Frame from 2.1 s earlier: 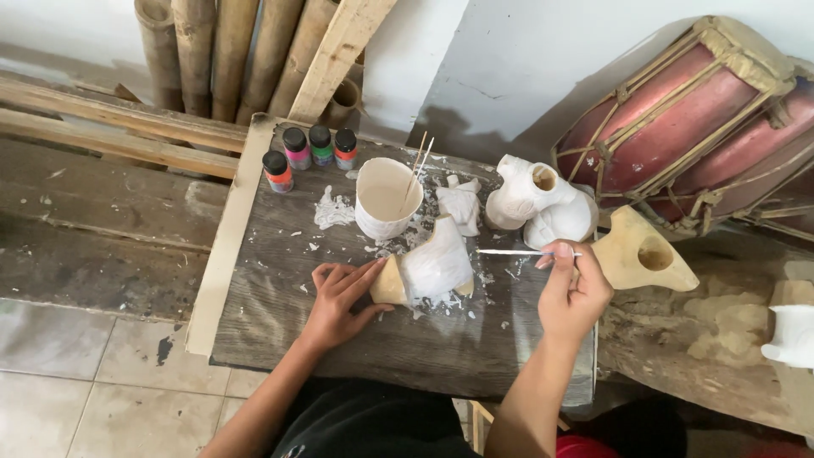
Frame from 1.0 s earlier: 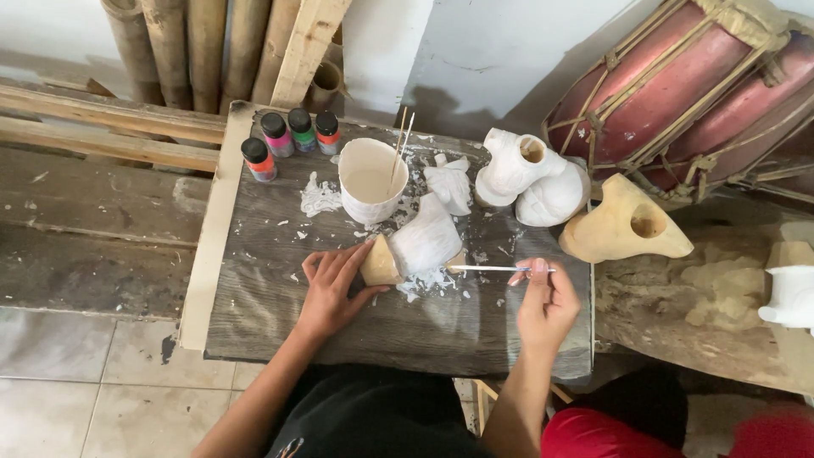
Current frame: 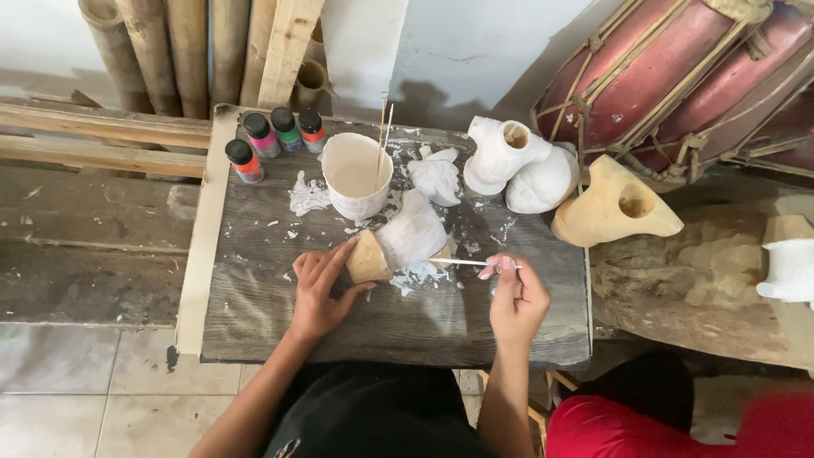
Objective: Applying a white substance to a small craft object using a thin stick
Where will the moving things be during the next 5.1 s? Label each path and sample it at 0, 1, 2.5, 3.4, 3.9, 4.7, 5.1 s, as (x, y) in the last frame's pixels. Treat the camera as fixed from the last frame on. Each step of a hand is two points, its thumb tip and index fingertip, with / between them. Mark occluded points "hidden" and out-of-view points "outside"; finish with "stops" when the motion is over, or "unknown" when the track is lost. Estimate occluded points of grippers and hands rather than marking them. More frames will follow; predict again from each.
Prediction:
thin white brush stick: (476, 263) (541, 258) (466, 285) (513, 264) (523, 251) (432, 212) (391, 195)
right hand: (510, 257)/(488, 262) (604, 268)/(583, 269) (505, 289)/(485, 285) (564, 272)/(540, 274) (577, 259)/(547, 264) (357, 180)/(359, 189) (354, 185)/(353, 193)

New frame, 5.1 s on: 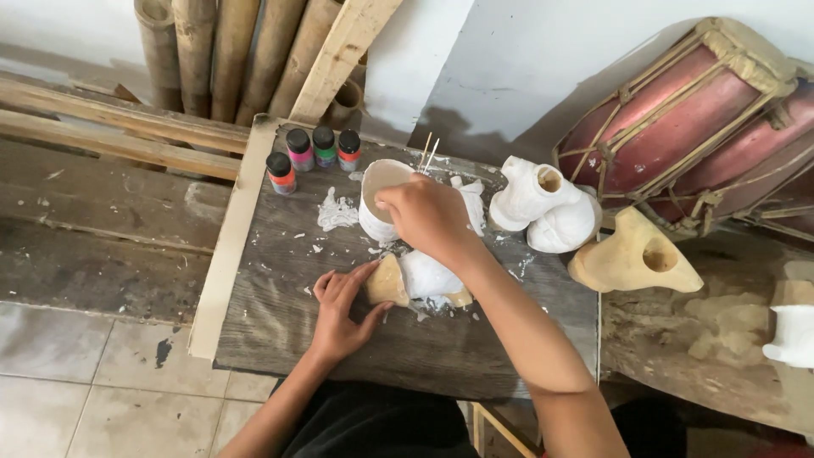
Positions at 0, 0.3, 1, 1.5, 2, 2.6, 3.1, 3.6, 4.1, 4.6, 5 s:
thin white brush stick: (425, 223) (395, 206) (519, 252) (501, 282) (512, 280) (476, 303) (493, 289) (487, 283) (513, 278) (482, 295) (480, 294)
wooden torso partly covered in white: (418, 279) (421, 278) (429, 266) (429, 251) stops
left hand: (392, 305)/(376, 263) (395, 309)/(378, 268) (402, 300)/(379, 264) (397, 283)/(378, 259) stops
right hand: (388, 208)/(386, 215) (401, 205)/(395, 204) (573, 252)/(555, 249) (544, 289)/(527, 289) (553, 295)/(539, 289) (510, 314)/(492, 312) (535, 298)/(514, 297) (528, 291)/(507, 287) (554, 292)/(533, 290) (524, 298)/(504, 301) (519, 297)/(498, 297)

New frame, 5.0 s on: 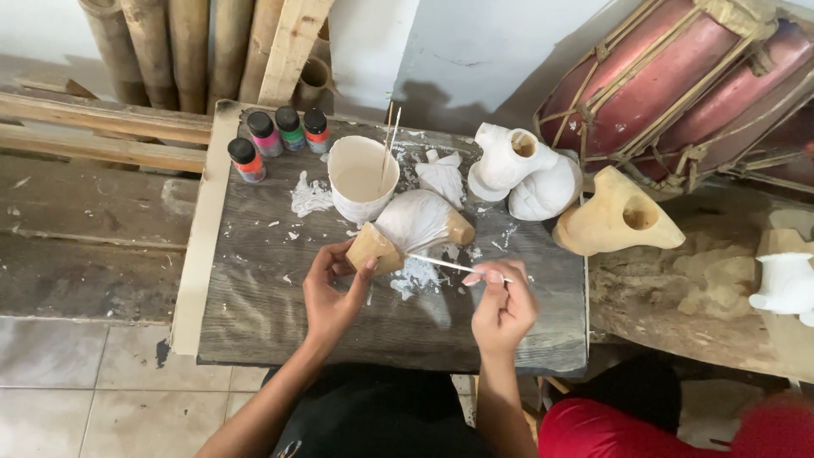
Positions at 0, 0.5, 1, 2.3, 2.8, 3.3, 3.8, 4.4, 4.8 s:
thin white brush stick: (459, 267) (490, 255) (501, 254) (500, 262) (502, 267) stops
wooden torso partly covered in white: (406, 228) (405, 229) (406, 236) (407, 253) stops
left hand: (376, 261)/(354, 242) (373, 263)/(352, 243) (378, 269)/(356, 246) (380, 293)/(353, 275) (377, 289)/(353, 268) (376, 290)/(354, 260) stops
right hand: (498, 267)/(477, 270) (530, 265)/(512, 264) (540, 259)/(516, 262) (542, 257)/(520, 263) (548, 259)/(526, 266) (541, 261)/(522, 266) (546, 265)/(524, 269) (549, 263)/(525, 269) (544, 267)/(523, 271)

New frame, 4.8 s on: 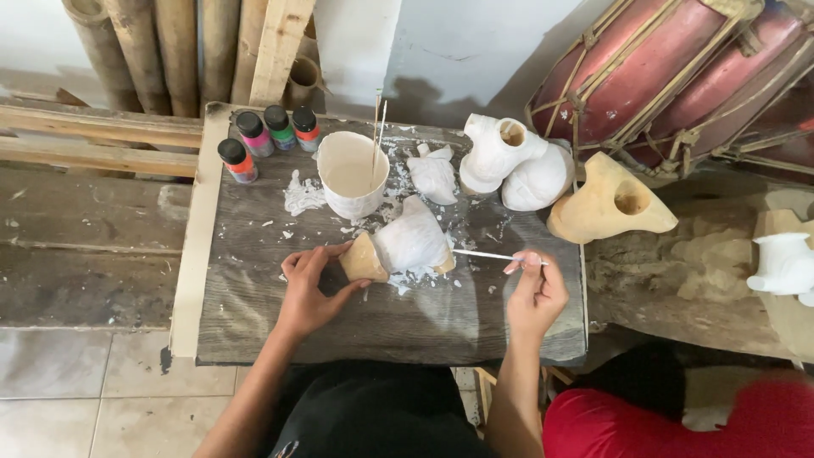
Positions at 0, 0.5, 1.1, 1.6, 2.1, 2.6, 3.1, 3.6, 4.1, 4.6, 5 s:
thin white brush stick: (499, 257) (504, 259) (482, 259) (470, 252) (493, 229) (481, 243) (497, 237) (491, 243) (494, 248) (509, 231) (438, 201)
white cup with sticks: (352, 174) (352, 174) (352, 174) (352, 174) (352, 174) (352, 174) (352, 174) (352, 174) (352, 174) (352, 174) (368, 186)
left hand: (367, 286)/(347, 253) (378, 282)/(359, 233) (378, 299)/(360, 242) (381, 304)/(359, 245) (385, 304)/(360, 243) (384, 300)/(357, 242) (385, 297)/(355, 241) (383, 296)/(355, 241) (382, 296)/(354, 241) (363, 241)/(310, 195) (381, 216)/(326, 144)
right hand: (536, 254)/(515, 259) (545, 258)/(525, 262) (532, 250)/(513, 257) (513, 237)/(493, 248) (534, 220)/(514, 231) (529, 227)/(509, 239) (542, 231)/(521, 240) (534, 230)/(514, 239) (539, 235)/(520, 241) (564, 235)/(543, 239) (476, 202)/(462, 200)

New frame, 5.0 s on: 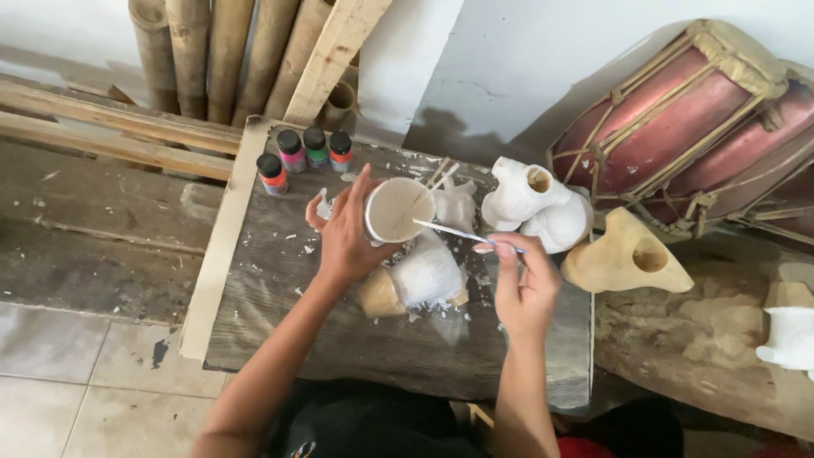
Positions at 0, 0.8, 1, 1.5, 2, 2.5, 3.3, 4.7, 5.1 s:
thin white brush stick: (468, 235) (424, 230) (461, 230) (538, 283) (519, 291) (513, 298) (516, 308) (514, 313) (502, 310)
left hand: (405, 240)/(364, 168) (404, 226)/(374, 171) (419, 251)/(376, 165) (413, 242)/(371, 169) (406, 243)/(358, 172) (399, 253)/(342, 190) (399, 317)/(381, 268) stops
right hand: (505, 241)/(491, 238) (434, 227)/(422, 227) (501, 225)/(479, 227) (591, 283)/(576, 289) (560, 296)/(541, 297) (555, 304)/(538, 303) (557, 318)/(541, 315) (554, 324)/(538, 322) (540, 318)/(524, 316)

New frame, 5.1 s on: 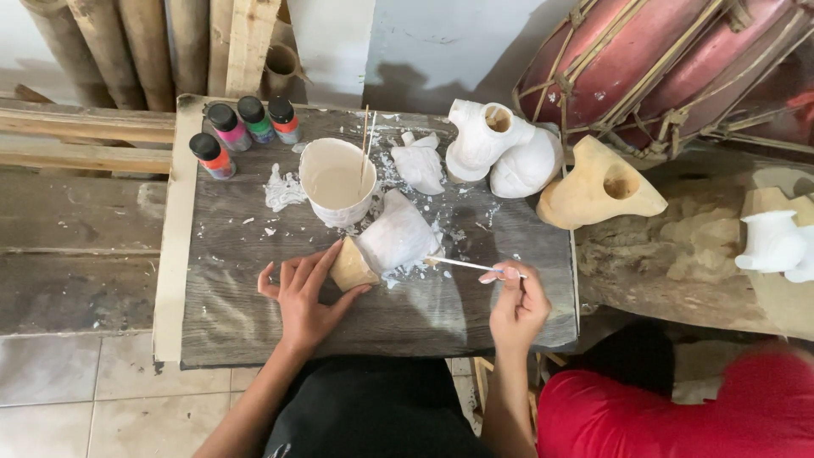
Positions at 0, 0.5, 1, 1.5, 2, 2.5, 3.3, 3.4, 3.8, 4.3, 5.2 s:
right hand: (515, 268)/(499, 269) (515, 270)/(497, 271) (505, 274)/(488, 277) (520, 265)/(501, 268) (511, 269)/(493, 273) (494, 272)/(479, 279) (513, 269)/(494, 275) (509, 267)/(493, 271) (514, 266)/(496, 270) (522, 267)/(503, 271) (514, 262)/(496, 268)

